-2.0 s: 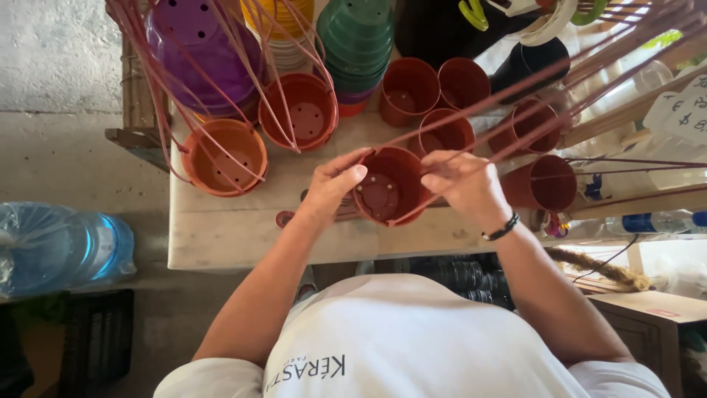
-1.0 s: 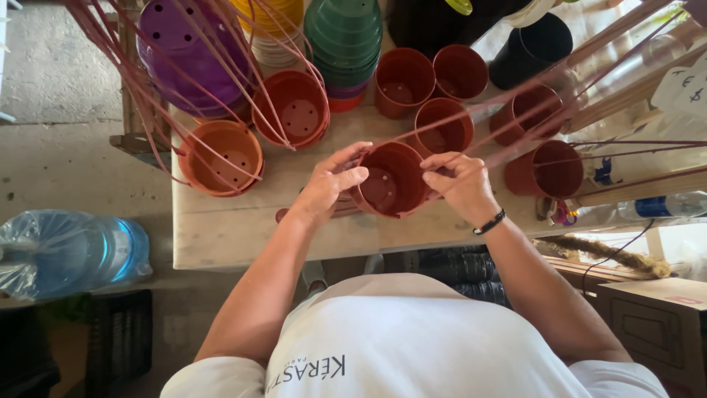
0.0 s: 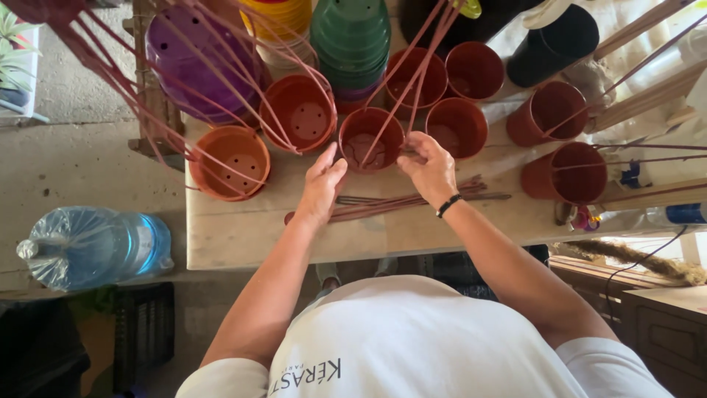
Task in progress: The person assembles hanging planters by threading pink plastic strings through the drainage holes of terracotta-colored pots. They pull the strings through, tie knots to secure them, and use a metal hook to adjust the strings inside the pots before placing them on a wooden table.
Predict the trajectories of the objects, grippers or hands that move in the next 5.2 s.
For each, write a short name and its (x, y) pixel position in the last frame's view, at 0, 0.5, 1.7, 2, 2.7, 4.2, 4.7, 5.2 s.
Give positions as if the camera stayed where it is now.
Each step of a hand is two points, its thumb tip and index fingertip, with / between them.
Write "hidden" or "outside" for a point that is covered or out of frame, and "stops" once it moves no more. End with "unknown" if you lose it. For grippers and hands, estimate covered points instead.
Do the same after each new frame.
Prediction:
terracotta pot with pink hanger: (370, 139) (371, 139) (371, 139) (371, 139) (383, 169) (382, 181) (381, 185) (384, 178)
terracotta pot with pink hanger: (567, 174) (567, 174) (571, 171) (567, 176) (506, 176) (413, 168) (406, 170) (403, 170)
left hand: (343, 161)/(333, 144) (341, 183)/(331, 163) (363, 216)/(368, 201) (351, 204)/(354, 189) (358, 192)/(357, 186) (370, 180)/(370, 170) (372, 182)/(368, 155) (376, 192)/(378, 183)
right hand: (398, 162)/(405, 137) (467, 189)/(465, 183) (602, 194)/(602, 184) (588, 183)/(586, 178) (536, 177)/(535, 162) (435, 164)/(429, 150) (429, 171)/(427, 154) (426, 171)/(425, 164)

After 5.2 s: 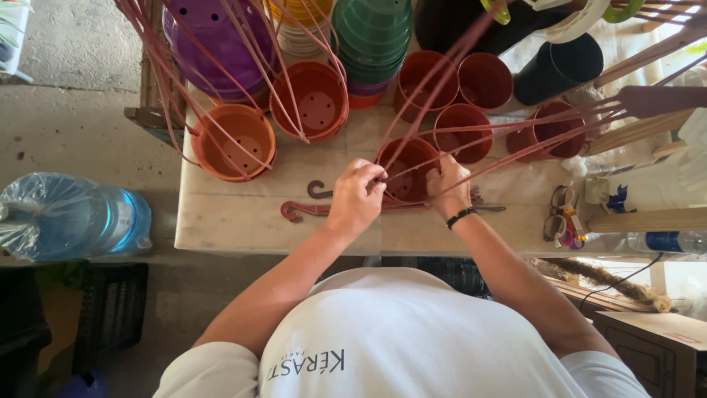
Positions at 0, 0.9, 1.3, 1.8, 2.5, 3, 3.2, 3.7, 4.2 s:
terracotta pot with pink hanger: (389, 175) (398, 173) (397, 170) (390, 163) (394, 165) (398, 163) (398, 163) (385, 156) (382, 161)
terracotta pot with pink hanger: (408, 169) (406, 168) (404, 165) (395, 159) (406, 159) (410, 157) (409, 158) (395, 151) (390, 150)
terracotta pot with pink hanger: (549, 132) (549, 132) (549, 132) (549, 132) (549, 132) (557, 133) (577, 157) (438, 171) (420, 167)
left hand: (383, 186)/(386, 177) (410, 206)/(403, 204) (404, 204)/(402, 197) (384, 198)/(378, 174) (401, 196)/(381, 162) (400, 192)/(382, 153) (398, 195)/(380, 155) (384, 193)/(381, 170) (403, 209)/(379, 157)
right hand: (431, 172)/(431, 165) (433, 169)/(434, 171) (423, 170)/(425, 173) (423, 170)/(419, 164) (566, 168)/(561, 174) (572, 163)/(571, 148) (604, 176)/(595, 169) (476, 168)/(476, 155) (456, 167)/(452, 159)

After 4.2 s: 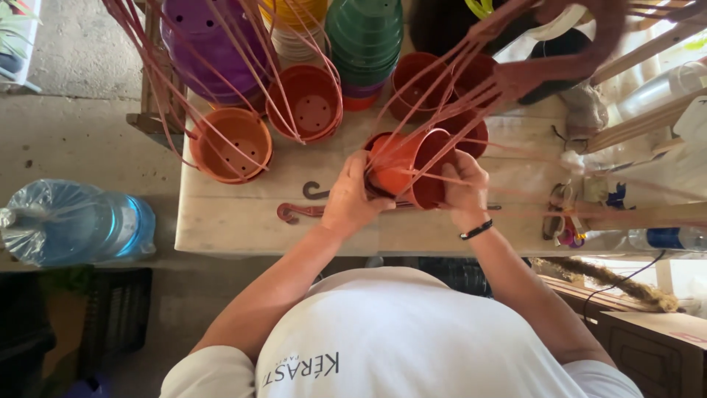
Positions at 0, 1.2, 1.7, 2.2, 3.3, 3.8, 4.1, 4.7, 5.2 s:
terracotta pot with pink hanger: (376, 160) (385, 169) (397, 175) (398, 174) (496, 193) (517, 170) stops
terracotta pot with pink hanger: (381, 149) (391, 163) (403, 171) (404, 170) (517, 189) (540, 164) stops
terracotta pot with pink hanger: (414, 167) (412, 166) (408, 170) (409, 169) (539, 187) (564, 159) (570, 158) stops
pink plastic hanger: (318, 211) (318, 211) (318, 211) (318, 211) (318, 211) (318, 211) (318, 211) (318, 211) (376, 201)
left hand: (395, 207)/(371, 156) (396, 201)/(381, 144) (404, 202)/(399, 159) (397, 204)/(386, 152) (367, 207)/(365, 174) (341, 214)/(347, 196) (330, 211)/(339, 199) (325, 219)/(323, 209) (322, 212)/(319, 209)
right hand: (448, 165)/(445, 157) (442, 169)/(441, 155) (435, 172)/(432, 161) (431, 170)/(429, 157) (564, 204)/(562, 194) (586, 177)/(583, 167) (592, 173)/(589, 168) (450, 219)/(444, 206) (409, 205)/(406, 203)

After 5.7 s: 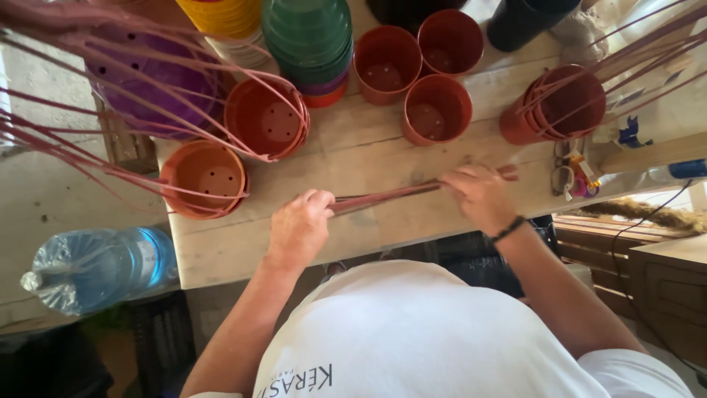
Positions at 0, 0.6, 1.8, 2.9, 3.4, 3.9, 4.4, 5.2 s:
terracotta plastic pot: (436, 109) (436, 109) (436, 109) (436, 109) (436, 109) (403, 194) (403, 212) (400, 228)
pink plastic hanger: (384, 196) (495, 180) (545, 198) (553, 223) (576, 237) (602, 235) (599, 295) (589, 252)
left hand: (330, 211)/(330, 207) (415, 150)/(424, 120) (387, 228)/(390, 218) (395, 219)/(394, 206) (356, 165)/(338, 147) (363, 184)/(403, 160) (376, 213)/(421, 195) (380, 194)/(418, 177)
right hand: (444, 183)/(439, 178) (555, 221)/(555, 213) (425, 228)/(438, 217) (405, 225)/(412, 214) (432, 214)/(442, 211) (434, 206)/(436, 201) (438, 216)/(450, 213) (411, 205)/(413, 196)

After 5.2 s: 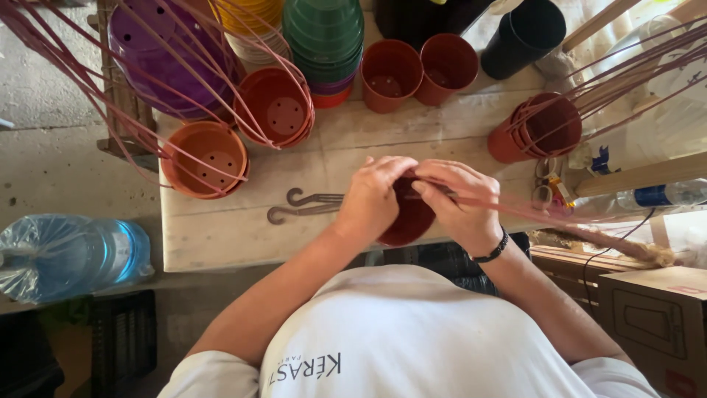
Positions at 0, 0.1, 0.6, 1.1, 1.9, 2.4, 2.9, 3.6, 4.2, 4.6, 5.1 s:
terracotta plastic pot: (402, 206) (397, 200) (362, 169) (355, 158) stops
pink plastic hanger: (574, 223) (576, 184) (489, 84) (460, 83) (424, 76) (413, 66) (387, 65) (380, 68) (389, 72) (379, 66) (383, 67)
left hand: (383, 178)/(420, 164) (374, 171)/(406, 152) (337, 149)/(348, 132) (342, 160)/(333, 129) (382, 197)/(376, 186) (366, 196)/(362, 189) (366, 195)/(362, 189) (372, 185)/(379, 178) (358, 188)/(362, 181) (350, 186)/(355, 177) (349, 187)/(354, 176)
right hand: (415, 181)/(418, 172) (424, 179)/(424, 174) (440, 184)/(435, 180) (398, 164)/(394, 166) (374, 166)/(375, 169) (391, 157)/(393, 159) (386, 180)/(386, 173) (367, 211)/(366, 191) (396, 172)/(402, 171) (405, 161)/(408, 160) (406, 156)/(406, 157)

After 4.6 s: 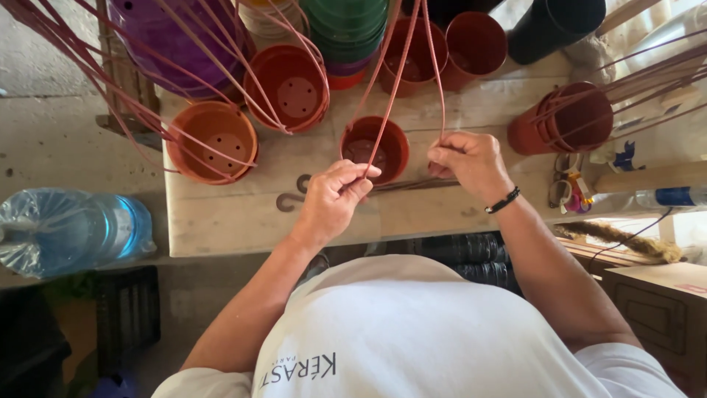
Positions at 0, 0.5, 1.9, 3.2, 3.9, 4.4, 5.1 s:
terracotta plastic pot: (374, 149) (374, 149) (375, 150) (377, 152) (383, 145) (418, 146) (428, 146)
pink plastic hanger: (409, 50) (414, 52) (455, 61) (451, 56) (447, 37) (524, 30) (556, 18)
left hand: (372, 181)/(378, 172) (370, 182)/(377, 171) (363, 167)/(361, 165) (352, 160)/(362, 157) (374, 176)/(369, 168) (421, 197)/(407, 187) (431, 195)/(410, 187)
right hand: (428, 155)/(431, 153) (431, 150)/(430, 151) (411, 132)/(419, 136) (398, 170)/(394, 179) (443, 165)/(441, 166) (512, 151)/(502, 165) (502, 158)/(494, 166)

